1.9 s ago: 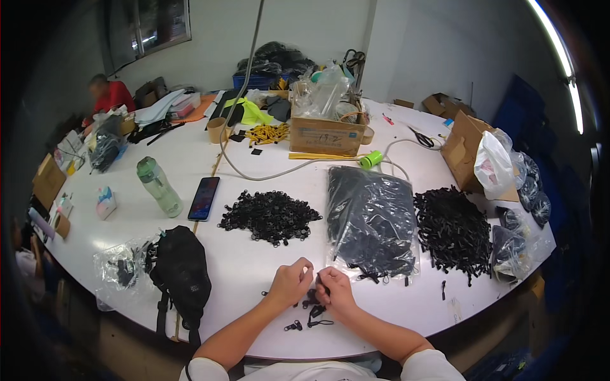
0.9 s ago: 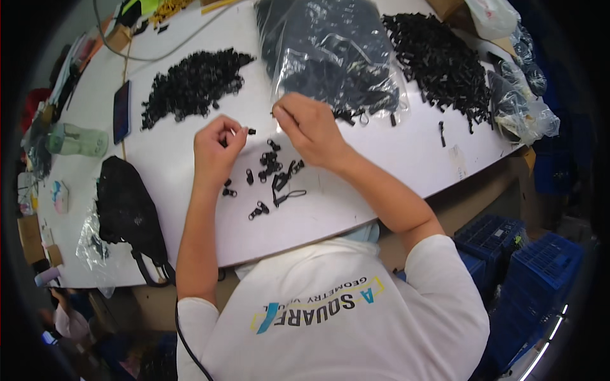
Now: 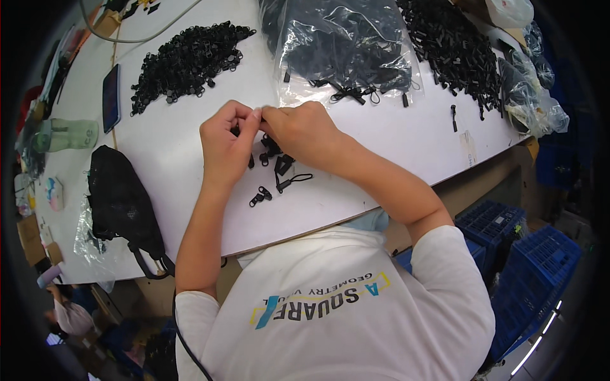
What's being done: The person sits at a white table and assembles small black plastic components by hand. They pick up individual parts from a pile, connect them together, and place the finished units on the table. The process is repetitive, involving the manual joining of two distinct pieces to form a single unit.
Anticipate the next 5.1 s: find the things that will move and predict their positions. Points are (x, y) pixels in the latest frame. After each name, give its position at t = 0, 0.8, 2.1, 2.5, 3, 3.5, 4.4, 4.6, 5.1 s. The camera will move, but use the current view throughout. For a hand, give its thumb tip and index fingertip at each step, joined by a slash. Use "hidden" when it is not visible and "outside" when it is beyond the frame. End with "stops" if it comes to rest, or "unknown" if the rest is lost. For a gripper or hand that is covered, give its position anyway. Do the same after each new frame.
black zipper slider: hidden (246, 121) hidden (272, 118) (267, 119) (262, 121) hidden hidden hidden
black corded zipper pull: (262, 118) (258, 129) (283, 120) (282, 120) (287, 131) (267, 121) hidden hidden hidden
left hand: (256, 110)/(254, 122) (241, 112)/(245, 111) (272, 126)/(273, 111) (262, 119)/(264, 114) (270, 122)/(266, 122) (257, 113)/(255, 118) (236, 103)/(249, 99) (236, 103)/(248, 97) (236, 109)/(247, 101)
right hand: (269, 129)/(275, 125) (258, 139)/(270, 130) (286, 128)/(290, 122) (282, 126)/(288, 122) (274, 139)/(290, 139) (272, 131)/(285, 129) (444, 45)/(440, 38) (290, 134)/(289, 123) (296, 156)/(289, 145)

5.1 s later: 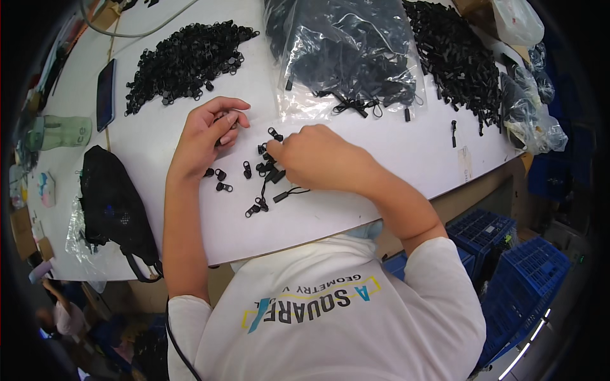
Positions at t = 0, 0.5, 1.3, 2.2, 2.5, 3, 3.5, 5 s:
black zipper slider: hidden hidden (247, 126) (258, 128) (264, 131) hidden hidden hidden
black corded zipper pull: hidden hidden (280, 136) (270, 132) (270, 130) (269, 133) (270, 137) (283, 124)
left hand: (235, 115)/(247, 107) (230, 105)/(241, 111) (244, 119)/(241, 119) (255, 126)/(249, 131) (261, 131)/(255, 137) (265, 132)/(261, 138) (269, 136)/(263, 140) (287, 112)/(293, 108)
right hand: (294, 166)/(288, 154) (293, 177)/(284, 166) (278, 126)/(272, 120) (278, 139)/(284, 133) (287, 145)/(284, 138) (283, 147)/(284, 140) (286, 148)/(285, 140) (290, 131)/(287, 122)

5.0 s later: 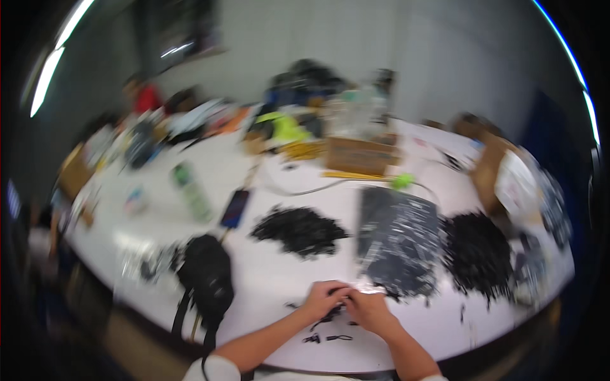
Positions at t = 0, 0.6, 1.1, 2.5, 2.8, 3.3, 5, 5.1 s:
black corded zipper pull: (345, 296) (357, 293) (357, 296) (356, 297) (357, 298) (353, 301) hidden hidden
left hand: (350, 290)/(354, 289) (344, 296)/(349, 290) (346, 300)/(354, 292) (347, 298)/(346, 296) (350, 301)/(341, 299) (343, 299)/(331, 298) (307, 265)/(313, 271) (310, 267)/(315, 271)
right hand: (347, 302)/(347, 296) (352, 294)/(354, 294) (353, 296)/(360, 299) (354, 299)/(360, 303) (354, 303)/(361, 304) (347, 312)/(360, 303) (323, 320)/(320, 309) (322, 322)/(320, 312)

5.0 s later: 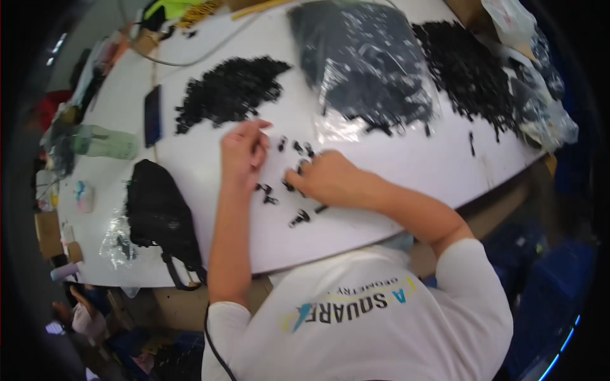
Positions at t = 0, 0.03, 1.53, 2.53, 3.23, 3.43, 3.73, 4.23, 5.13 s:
black corded zipper pull: hidden hidden (311, 146) (322, 165) (324, 160) (324, 152) (324, 147) (320, 156) (326, 149)
black zipper slider: hidden hidden (303, 153) (318, 165) hidden hidden hidden (310, 147) hidden
left hand: (257, 122)/(269, 126) (261, 122)/(271, 125) (298, 153)/(296, 150) (310, 168)/(316, 163) (316, 163)/(320, 157) (317, 152)/(316, 152) (318, 144)/(318, 162) (307, 137)/(310, 141) (311, 155)/(318, 140)
right hand: (308, 183)/(299, 169) (309, 185)/(300, 174) (316, 148)/(318, 145) (330, 170)/(327, 169) (327, 167)/(333, 171) (326, 158)/(330, 159) (324, 156)/(324, 148) (316, 164)/(330, 160) (323, 154)/(321, 149)

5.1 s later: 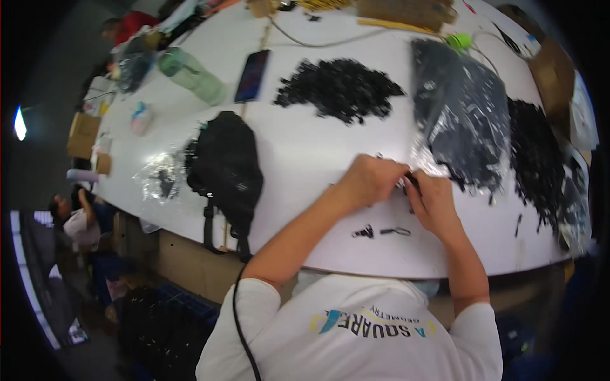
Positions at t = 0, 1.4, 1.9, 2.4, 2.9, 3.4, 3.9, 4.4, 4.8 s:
black corded zipper pull: (412, 180) (427, 181) (406, 178) (410, 186) (408, 186) (404, 180) hidden hidden hidden
bunch of black corded zipper pulls: (462, 179) (462, 179) (462, 179) (462, 179) (462, 179) (462, 179) (462, 179) (462, 179) (449, 172)
left hand: (394, 180)/(407, 169) (424, 183)/(422, 180) (401, 166)/(395, 170) (405, 172)/(400, 176) (401, 186)/(394, 180) (381, 166)/(373, 167) (361, 136)/(369, 128) (367, 136)/(368, 137) (376, 141)/(373, 145)
right hand: (406, 183)/(406, 178) (418, 182)/(422, 182) (410, 181)/(410, 196) (405, 191)/(415, 194) (409, 192)/(417, 191) (401, 189)/(412, 182) (539, 165)/(527, 149) (455, 170)/(466, 172) (450, 181)/(453, 170)

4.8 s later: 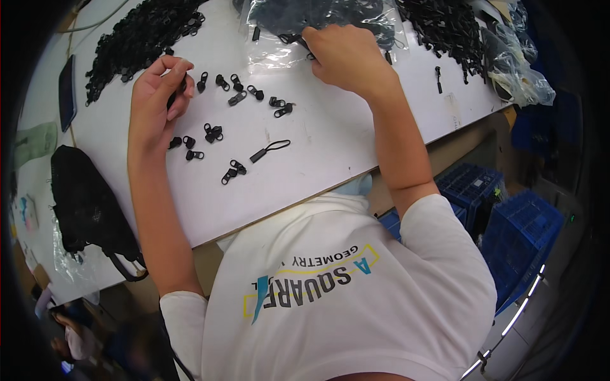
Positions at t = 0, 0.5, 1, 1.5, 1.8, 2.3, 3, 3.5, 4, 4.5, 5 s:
bunch of black corded zipper pulls: (315, 50) (315, 56) (347, 26) (318, 53) (310, 70) hidden hidden hidden hidden hidden hidden
black zipper slider: hidden hidden (187, 73) (205, 71) (203, 75) (211, 77) (232, 85) (231, 83) (237, 91) hidden hidden
left hand: (184, 64)/(186, 70) (191, 69)/(192, 69) (181, 66)/(181, 65) (193, 72)/(195, 66) (196, 72)/(197, 72) (205, 73)/(202, 78) (228, 87)/(221, 89) (228, 88)/(221, 89) (234, 99)/(230, 99) (241, 111)/(238, 109) (244, 109)/(242, 105)
right hand: (321, 60)/(321, 46) (310, 42)/(315, 40) outside/(329, 12) (304, 30)/(308, 39) (289, 70)/(280, 51) (262, 70)/(260, 61) (253, 83)/(260, 77) (249, 80)/(253, 78) (249, 102)/(253, 97) (255, 111)/(258, 117) (253, 114)/(255, 128)

